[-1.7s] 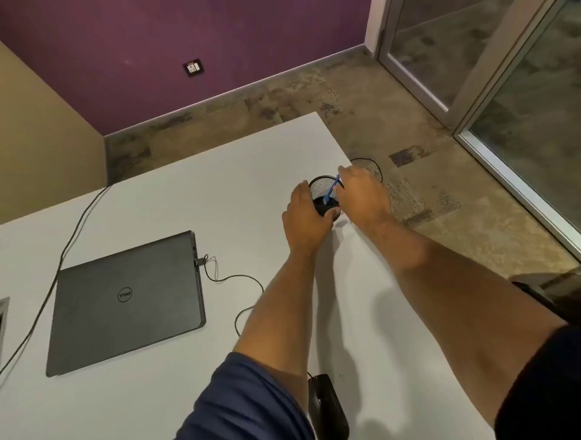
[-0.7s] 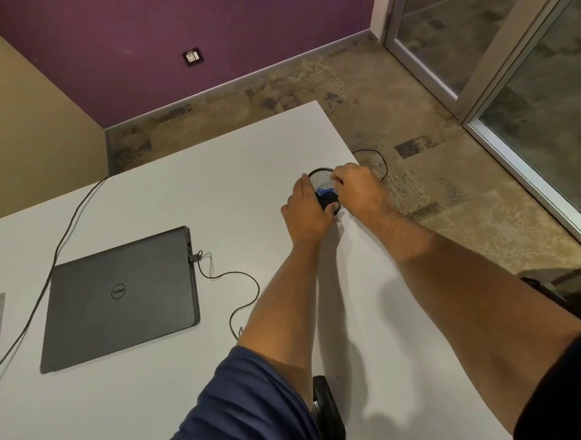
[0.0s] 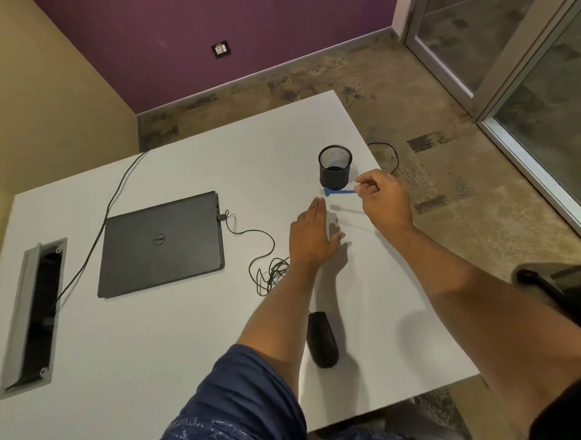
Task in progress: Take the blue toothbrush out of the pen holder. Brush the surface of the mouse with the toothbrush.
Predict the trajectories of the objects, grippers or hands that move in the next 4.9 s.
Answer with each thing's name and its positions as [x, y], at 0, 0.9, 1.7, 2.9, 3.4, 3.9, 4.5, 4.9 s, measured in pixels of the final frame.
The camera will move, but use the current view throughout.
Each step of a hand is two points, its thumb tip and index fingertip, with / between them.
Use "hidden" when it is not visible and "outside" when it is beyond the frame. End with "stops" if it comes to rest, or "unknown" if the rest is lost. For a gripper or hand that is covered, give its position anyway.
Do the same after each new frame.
blue toothbrush: [344, 191] [333, 303] [343, 336] [350, 331] [341, 329] [363, 325] [344, 327] [333, 320]
left hand: [342, 233]/[319, 202] [330, 381]/[300, 312] [335, 382]/[305, 311] [335, 374]/[310, 307] [329, 370]/[307, 306] [327, 374]/[304, 307] [327, 374]/[305, 307] [328, 376]/[302, 303]
right hand: [367, 186]/[359, 183] [353, 312]/[349, 311] [360, 341]/[362, 346] [373, 329]/[369, 333] [361, 328]/[359, 332] [383, 324]/[377, 327] [367, 327]/[363, 329] [355, 318]/[348, 322]

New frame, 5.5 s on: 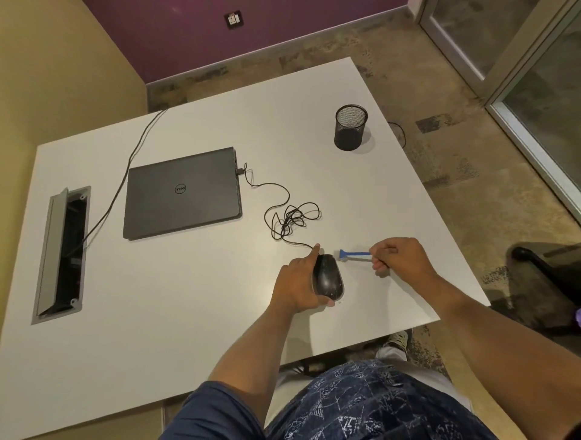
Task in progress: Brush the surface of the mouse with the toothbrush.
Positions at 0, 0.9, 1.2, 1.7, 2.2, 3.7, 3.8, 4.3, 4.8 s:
blue toothbrush: [359, 253] [360, 257] [349, 253] [359, 268] [356, 274] [363, 274] [363, 285] [363, 298] [366, 278]
right hand: [378, 255]/[374, 256] [375, 256]/[372, 258] [365, 253]/[360, 255] [377, 267]/[373, 270] [376, 271]/[373, 272] [383, 274]/[378, 276] [384, 282]/[379, 285] [380, 289]/[374, 293] [385, 275]/[381, 277]

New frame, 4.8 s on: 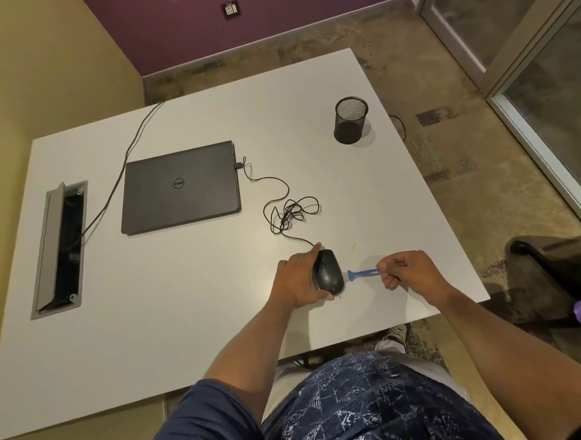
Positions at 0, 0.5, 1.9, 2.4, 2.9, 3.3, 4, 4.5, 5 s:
blue toothbrush: [366, 272] [370, 274] [360, 283] [347, 285] [345, 274] [345, 273] [346, 271] [352, 267] [345, 259]
left hand: [335, 299]/[317, 243] [335, 299]/[317, 243] [333, 297]/[319, 243] [324, 296]/[315, 243] [319, 291]/[315, 243] [316, 289]/[314, 243] [321, 294]/[314, 245] [322, 282]/[314, 246] [341, 281]/[309, 271]
right hand: [385, 269]/[381, 272] [390, 270]/[385, 273] [379, 275]/[374, 279] [365, 276]/[360, 280] [362, 270]/[359, 272] [362, 269]/[356, 271] [361, 267]/[358, 268] [369, 265]/[367, 264] [361, 255]/[357, 254]

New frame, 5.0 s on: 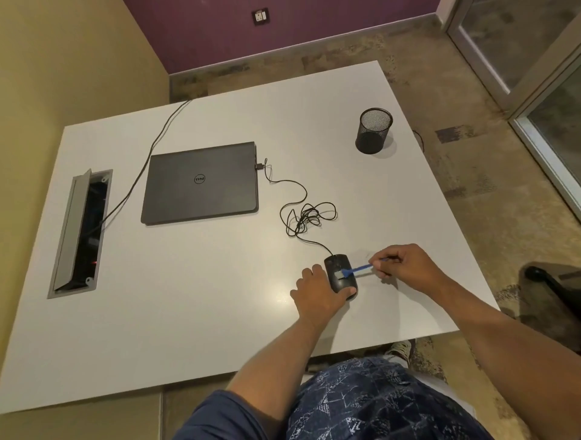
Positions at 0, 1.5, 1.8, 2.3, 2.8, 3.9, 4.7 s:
blue toothbrush: [360, 268] [346, 240] [345, 245] [344, 256] [340, 240] [342, 251] [353, 258]
left hand: [354, 289]/[321, 276] [352, 291]/[324, 288] [352, 290]/[323, 287] stops
right hand: [377, 264]/[372, 263] [359, 234]/[354, 237] [359, 236]/[355, 240] [359, 243]/[352, 247] [348, 231]/[346, 238] [352, 238]/[349, 241] [368, 247]/[362, 251]

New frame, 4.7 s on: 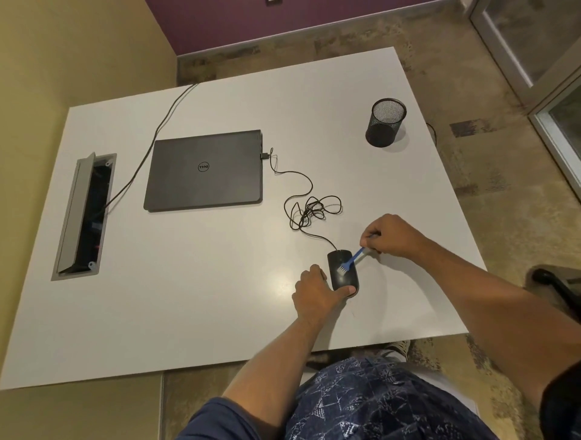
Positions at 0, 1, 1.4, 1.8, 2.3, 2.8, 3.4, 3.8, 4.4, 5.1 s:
blue toothbrush: [357, 255] [362, 240] [365, 243] [361, 251] [360, 253] [361, 256] [363, 244] [361, 246] [376, 257] [386, 275]
left hand: [356, 289]/[324, 279] [356, 290]/[324, 279] [356, 290]/[325, 279] [356, 289]/[327, 278] [356, 289]/[327, 275] [355, 289]/[327, 275] [355, 288]/[328, 272] [355, 288]/[328, 272] [355, 288]/[326, 262] [359, 292]/[332, 252]
right hand: [373, 245]/[367, 249] [381, 234]/[374, 236] [384, 239]/[377, 242] [383, 245]/[374, 247] [374, 244]/[370, 248] [378, 249]/[374, 251] [382, 244]/[377, 245] [377, 242]/[372, 244] [391, 256]/[388, 259] [404, 276]/[399, 276]

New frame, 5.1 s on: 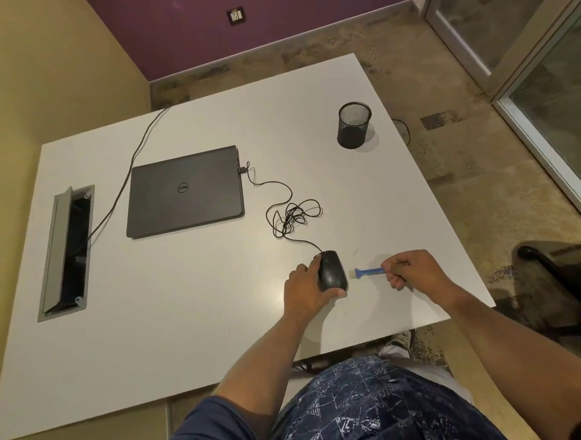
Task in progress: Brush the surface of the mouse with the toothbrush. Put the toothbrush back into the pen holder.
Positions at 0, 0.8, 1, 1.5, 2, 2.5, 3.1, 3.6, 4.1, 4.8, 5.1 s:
blue toothbrush: [372, 271] [348, 284] [348, 283] [341, 302] [352, 293] [353, 283] [361, 282] [353, 283] [379, 277] [353, 228] [346, 197]
left hand: [348, 291]/[317, 256] [324, 296]/[321, 253] [316, 284]/[321, 250] [327, 273]/[322, 250] [327, 274]/[324, 250] [328, 274]/[323, 250] [328, 275]/[323, 248] [328, 275]/[323, 248] [329, 275]/[323, 247] [333, 242]/[329, 237] [344, 202]/[350, 206]
right hand: [389, 270]/[384, 271] [362, 277]/[358, 278] [361, 278]/[357, 281] [350, 298]/[343, 302] [364, 291]/[358, 293] [370, 282]/[365, 285] [376, 279]/[372, 279] [367, 282]/[363, 283] [393, 275]/[389, 276] [365, 238]/[362, 239] [351, 208]/[357, 213]

